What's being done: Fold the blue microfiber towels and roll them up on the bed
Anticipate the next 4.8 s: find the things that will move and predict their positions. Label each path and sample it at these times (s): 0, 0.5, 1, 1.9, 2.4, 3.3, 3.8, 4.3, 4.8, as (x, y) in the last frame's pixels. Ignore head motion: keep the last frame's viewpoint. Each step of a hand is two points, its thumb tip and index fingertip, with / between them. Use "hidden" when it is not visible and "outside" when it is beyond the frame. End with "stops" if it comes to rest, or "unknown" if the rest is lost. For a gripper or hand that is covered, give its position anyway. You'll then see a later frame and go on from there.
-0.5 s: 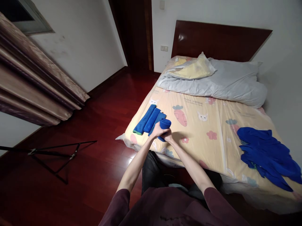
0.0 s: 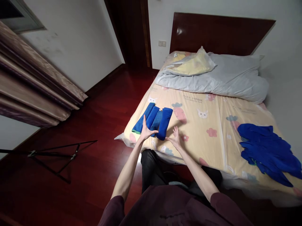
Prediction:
rolled blue microfiber towel: (164, 123) (170, 120) (167, 119) (164, 121) stops
blue microfiber towel: hidden hidden hidden (273, 159) (207, 162) (181, 175) (162, 176) (156, 180) (183, 164)
left hand: (159, 131)/(146, 115) (175, 129)/(175, 124) (167, 124)/(169, 120) (174, 157)/(180, 148) (180, 170)/(181, 163) (158, 168)/(165, 162) (151, 174)/(154, 172) (137, 173)/(136, 170) (137, 153)/(141, 149)
right hand: (166, 137)/(175, 126) (168, 153)/(169, 144) (229, 172)/(227, 169) (242, 159)/(237, 155) (183, 172)/(180, 167) (177, 187)/(178, 187) (176, 189)/(173, 186) unknown

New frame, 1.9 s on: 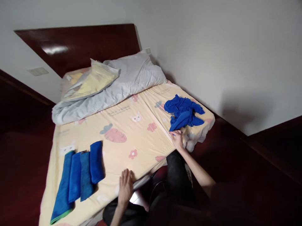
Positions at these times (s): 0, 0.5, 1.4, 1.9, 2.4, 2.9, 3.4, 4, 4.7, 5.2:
blue microfiber towel: (182, 119) (153, 162) (132, 211) outside outside (118, 206) (120, 203) (151, 179) (137, 138) (143, 142)
left hand: (133, 184)/(131, 169) (135, 199)/(134, 189) outside outside outside outside outside (76, 204)/(76, 203) (84, 185)/(90, 179) (115, 185)/(116, 181)
right hand: (171, 134)/(168, 134) (137, 199)/(131, 199) outside/(139, 224) (148, 217)/(143, 220) unknown

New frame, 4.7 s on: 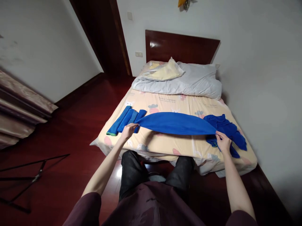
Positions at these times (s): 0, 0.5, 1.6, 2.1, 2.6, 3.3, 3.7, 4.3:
blue microfiber towel: (176, 124) (172, 132) (172, 136) (171, 135) (169, 136) stops
left hand: (137, 126)/(139, 126) (140, 143)/(142, 141) (142, 141)/(143, 141) (157, 138)/(157, 133) stops
right hand: (217, 135)/(215, 133) (205, 149)/(203, 149) (202, 152)/(199, 151) (161, 138)/(161, 133) (163, 139)/(163, 133) (195, 141)/(195, 136) (200, 140)/(202, 136) unknown

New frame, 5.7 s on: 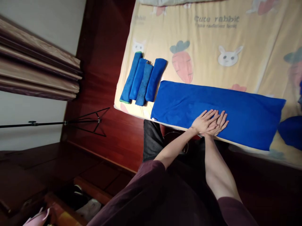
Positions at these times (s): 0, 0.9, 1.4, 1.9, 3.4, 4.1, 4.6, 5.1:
left hand: (215, 125)/(220, 117) (165, 107)/(165, 99) (157, 99)/(159, 93) (158, 98)/(159, 94) (163, 79)/(165, 78) (163, 78)/(163, 79) (183, 101)/(184, 90) (173, 99)/(172, 89)

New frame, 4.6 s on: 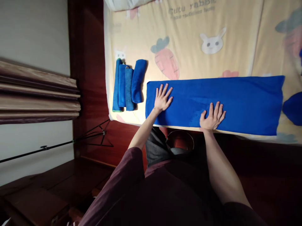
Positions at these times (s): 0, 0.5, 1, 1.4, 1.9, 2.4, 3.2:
blue microfiber towel: (211, 104) (210, 103) (200, 104) (195, 104) (193, 105) stops
left hand: (174, 99)/(173, 88) (163, 100)/(161, 90) (181, 102)/(177, 90) (184, 101)/(179, 88) stops
right hand: (205, 112)/(211, 103) (205, 113)/(210, 103) (205, 113)/(211, 103) (205, 113)/(211, 103) (179, 103)/(178, 95) (234, 90)/(240, 77) (265, 84)/(272, 71)

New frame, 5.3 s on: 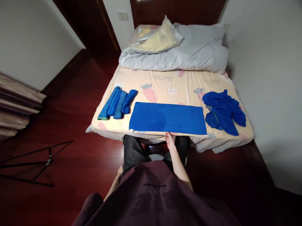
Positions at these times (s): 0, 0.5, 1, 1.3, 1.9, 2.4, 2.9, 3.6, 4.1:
blue microfiber towel: (168, 119) (169, 118) (168, 118) (168, 118) (168, 118) (168, 117) (169, 113) (186, 79) (183, 95)
right hand: (167, 132)/(167, 133) (168, 130)/(166, 131) (168, 132)/(164, 131) (169, 132)/(164, 131) (168, 132)/(165, 131) (169, 132)/(165, 133) (187, 122)/(184, 127) (243, 62)/(243, 63) (240, 84)/(245, 82)

